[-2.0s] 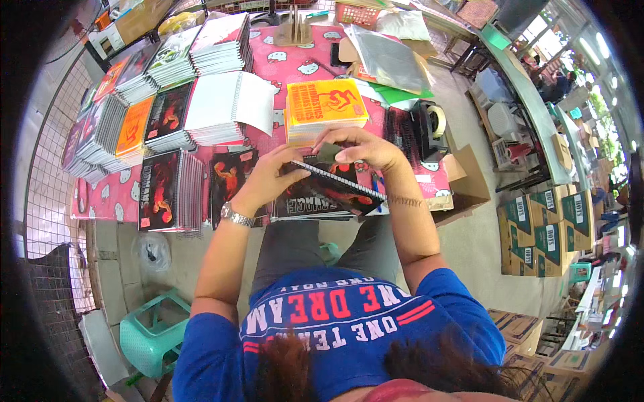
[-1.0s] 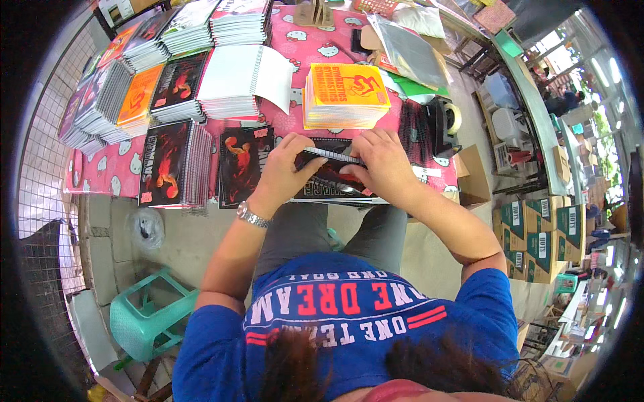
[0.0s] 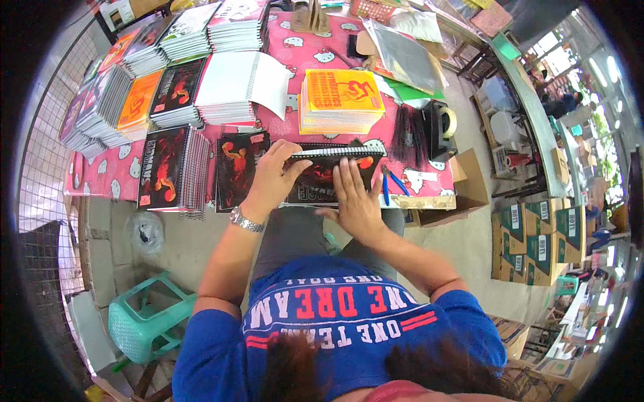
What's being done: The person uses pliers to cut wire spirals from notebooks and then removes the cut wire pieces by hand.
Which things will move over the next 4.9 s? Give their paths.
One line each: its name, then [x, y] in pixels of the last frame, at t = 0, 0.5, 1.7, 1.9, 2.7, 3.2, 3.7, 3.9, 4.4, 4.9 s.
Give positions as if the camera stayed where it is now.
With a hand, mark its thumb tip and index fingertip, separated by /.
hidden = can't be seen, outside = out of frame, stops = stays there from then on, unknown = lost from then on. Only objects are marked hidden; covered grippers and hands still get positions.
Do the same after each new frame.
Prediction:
black Savage notebook: [337, 167] hidden [332, 169] [332, 172] [347, 189] [348, 188] [349, 183] [348, 157] [337, 139] [335, 136]
blue-handled pliers: [390, 181] [390, 181] [390, 181] [390, 181] [390, 181] [390, 181] [390, 181] [390, 181] [392, 178] [421, 160]
dark green rubber pad: [355, 142] [355, 142] [355, 142] [355, 142] [349, 162] [352, 153] [367, 154] [449, 176] [445, 192] [445, 192]
black spiral coil: [339, 153] [334, 154] [336, 161] [337, 164] [350, 185] [352, 179] [352, 174] [351, 142] [335, 116] [333, 117]
right hand: [315, 212]/[336, 165] [321, 199]/[342, 153] [342, 176]/[341, 150] [343, 187]/[342, 150] [353, 178]/[338, 165] [362, 165]/[345, 160] [359, 155]/[358, 143] [438, 176]/[455, 176] [377, 191]/[394, 173] [369, 189]/[389, 160]

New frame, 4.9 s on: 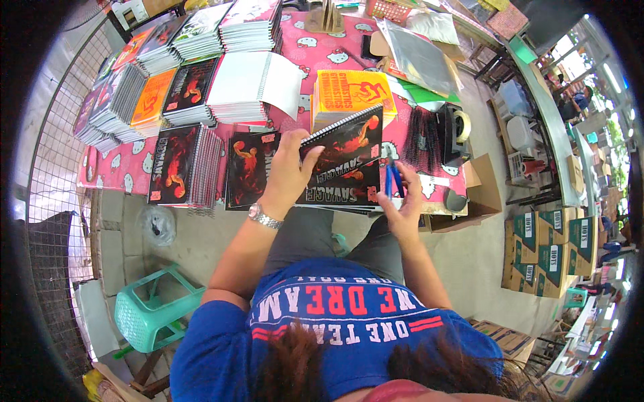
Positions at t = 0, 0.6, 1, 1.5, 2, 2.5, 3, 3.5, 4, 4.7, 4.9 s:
black Savage notebook: [344, 140] [353, 146] [353, 144] [350, 145] [230, 175] [246, 169] stops
black Savage notebook: [342, 185] [342, 185] [342, 185] [342, 185] [342, 185] [347, 171] [346, 162] [339, 165] [339, 161] [344, 164] [339, 162]
blue-handled pliers: [391, 176] [339, 195] [327, 181] [336, 182] [410, 177] [415, 180] stops
black spiral coil: [343, 121] [356, 131] [351, 134] [350, 134] [260, 170] [275, 162] stops
black spiral coil: hidden hidden hidden hidden hidden [421, 125] [421, 170] [402, 186] [402, 189] [395, 193] [391, 203]
left hand: [312, 144]/[305, 140] [315, 157]/[306, 150] [311, 157]/[308, 150] [303, 161]/[308, 156] [256, 130]/[256, 120] [340, 154]/[342, 147] [345, 172]/[350, 160] [364, 180]/[359, 170] [369, 180]/[361, 170] [375, 186]/[376, 176] [369, 202]/[369, 187]
right hand: [378, 194]/[399, 165] [336, 222]/[344, 179] [330, 206]/[334, 163] [328, 207]/[332, 172] [398, 177]/[405, 166] [416, 128]/[419, 131] [414, 177]/[409, 159] [390, 185]/[387, 173] [389, 186]/[389, 179] [387, 186]/[389, 169] [446, 183]/[460, 182]

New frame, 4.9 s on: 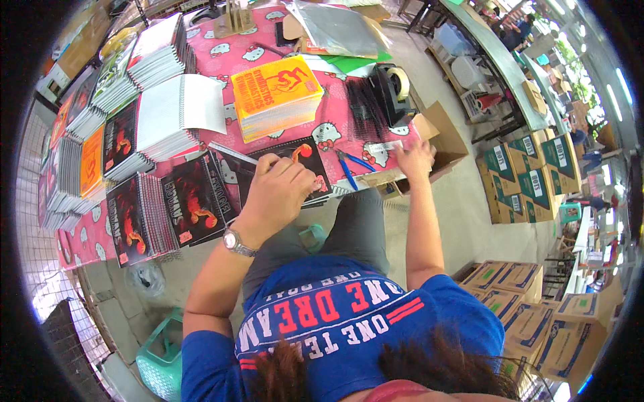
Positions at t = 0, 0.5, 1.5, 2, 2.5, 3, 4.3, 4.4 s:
black Savage notebook: [262, 173] [268, 179] [269, 174] [273, 170] [285, 186] [279, 179] [275, 144] [274, 144]
blue-handled pliers: [349, 165] [349, 165] [349, 165] [349, 165] [349, 165] [349, 165] [260, 200] [257, 200]
dark green rubber pad: [415, 153] [323, 176] [302, 173] [286, 156] [285, 163] [251, 165] [410, 159] [410, 159]
black spiral coil: [337, 191] [352, 196] [346, 200] [330, 184] [328, 188] [299, 180] [273, 135] [272, 135]
left hand: [315, 198]/[309, 182] [303, 196]/[287, 177] [304, 190]/[288, 168] [280, 172]/[262, 150] [288, 184]/[270, 162] [265, 174]/[252, 157] [250, 168]/[245, 161] [249, 169]/[245, 161]
right hand: [396, 146]/[411, 140] [334, 192]/[319, 183] [338, 178]/[310, 169] [307, 155]/[284, 149] [295, 169]/[286, 160] [311, 146]/[272, 149] [277, 217]/[263, 172] [275, 216]/[261, 173]

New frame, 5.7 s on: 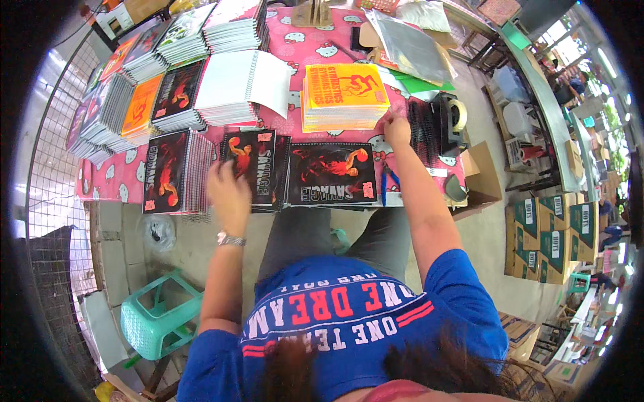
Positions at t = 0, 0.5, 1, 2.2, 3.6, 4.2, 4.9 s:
black Savage notebook: [332, 175] [344, 173] [351, 179] [328, 173] [327, 167] [335, 151] [342, 146]
black spiral coil: [394, 119] [419, 162] [395, 176] [401, 171] [378, 158] [400, 160] [393, 161]
left hand: [245, 174]/[236, 161] [343, 148]/[347, 138] [356, 179]/[355, 168] [353, 141]/[354, 138] [354, 145]/[352, 139] [364, 142]/[361, 136] [366, 162]/[372, 151]
right hand: [386, 121]/[390, 116] [418, 150]/[411, 142] [389, 177]/[385, 163] [398, 167]/[397, 155] [361, 157]/[374, 141] [389, 160]/[389, 148] [393, 160]/[386, 146]

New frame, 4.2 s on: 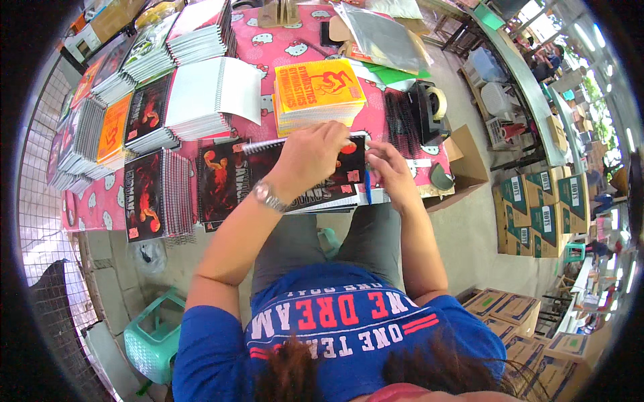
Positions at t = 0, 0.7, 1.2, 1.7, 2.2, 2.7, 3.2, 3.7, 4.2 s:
black Savage notebook: [307, 169] [292, 170] [295, 180] [295, 180] [295, 185] [300, 176] [306, 153] [312, 174] [312, 174]
dark green rubber pad: [441, 178] [441, 178] [441, 178] [441, 178] [441, 178] [407, 146] [374, 195] [387, 193] [366, 179]
black spiral coil: [380, 156] [374, 159] [373, 179] [374, 181] [376, 193] [362, 193] [402, 191] [407, 216] [398, 203]
left hand: [341, 143]/[338, 137] [345, 164]/[350, 152] [349, 183]/[346, 175] [350, 183]/[349, 174] [349, 194]/[349, 183] [324, 189]/[304, 180] [344, 166]/[316, 140] [349, 199]/[328, 173] [351, 198]/[328, 172]
right hand: [369, 157]/[368, 144] [373, 158]/[364, 144] [368, 182]/[361, 168] [368, 187]/[363, 170] [380, 168]/[378, 152] [400, 154]/[402, 142] [383, 214]/[352, 173] [391, 196]/[364, 180] [408, 188]/[372, 178]

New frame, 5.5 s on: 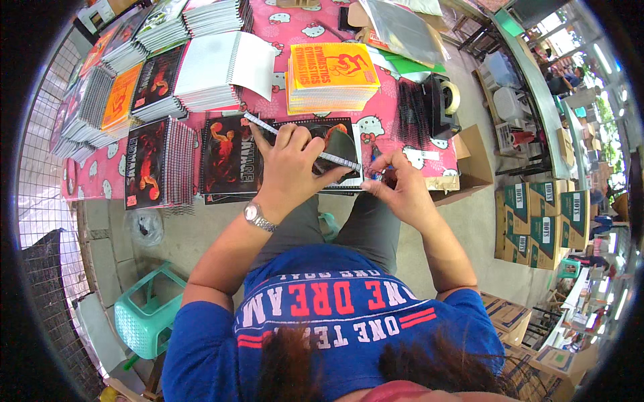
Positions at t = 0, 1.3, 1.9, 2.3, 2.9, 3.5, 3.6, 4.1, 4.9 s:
black Savage notebook: [304, 149] [306, 156] [308, 152] [306, 155] [308, 153] [307, 153] [308, 153] [303, 161] [305, 163]
dark green rubber pad: [339, 147] [373, 165] [362, 157] [340, 143] [340, 141] [340, 141] [340, 141] [338, 147] [342, 161]
black spiral coil: [382, 178] [383, 201] [395, 195] [391, 182] [363, 162] [360, 163] [358, 165] [373, 184] [379, 196]
left hand: [343, 170]/[317, 153] [326, 175]/[304, 153] [327, 173]/[304, 149] [329, 165]/[301, 148] [332, 160]/[306, 145] [332, 162]/[305, 146] [331, 163]/[304, 147] [319, 173]/[297, 155] [321, 177]/[300, 156]
right hand: [370, 180]/[371, 168] [385, 176]/[351, 159] [362, 164]/[346, 154] [340, 154]/[343, 134] [351, 164]/[360, 155] [350, 165]/[353, 153] [349, 166]/[351, 156] [335, 161]/[334, 137] [357, 176]/[331, 157]

